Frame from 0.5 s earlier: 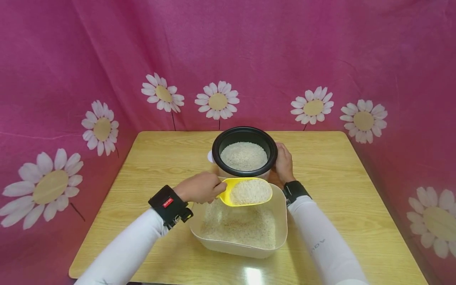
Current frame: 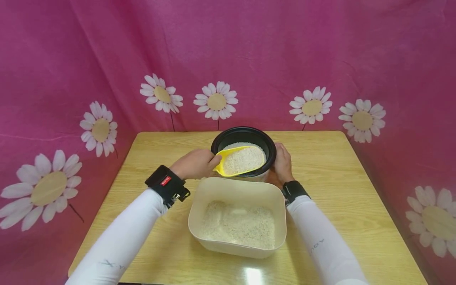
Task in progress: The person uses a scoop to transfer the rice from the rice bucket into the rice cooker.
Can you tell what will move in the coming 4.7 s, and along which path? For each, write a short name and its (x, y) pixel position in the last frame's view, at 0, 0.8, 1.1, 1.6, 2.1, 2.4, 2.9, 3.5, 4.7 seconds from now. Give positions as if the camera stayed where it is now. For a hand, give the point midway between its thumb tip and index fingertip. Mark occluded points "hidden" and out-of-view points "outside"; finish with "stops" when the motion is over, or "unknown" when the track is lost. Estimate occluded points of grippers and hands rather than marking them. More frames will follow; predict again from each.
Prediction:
yellow plastic scoop: (234, 162) (232, 146) (232, 141) (229, 137) (229, 139) (231, 146) (238, 173) (209, 177) (157, 200)
left hand: (221, 166) (224, 152) (223, 149) (221, 143) (219, 143) (219, 151) (223, 173) (202, 186) (153, 210)

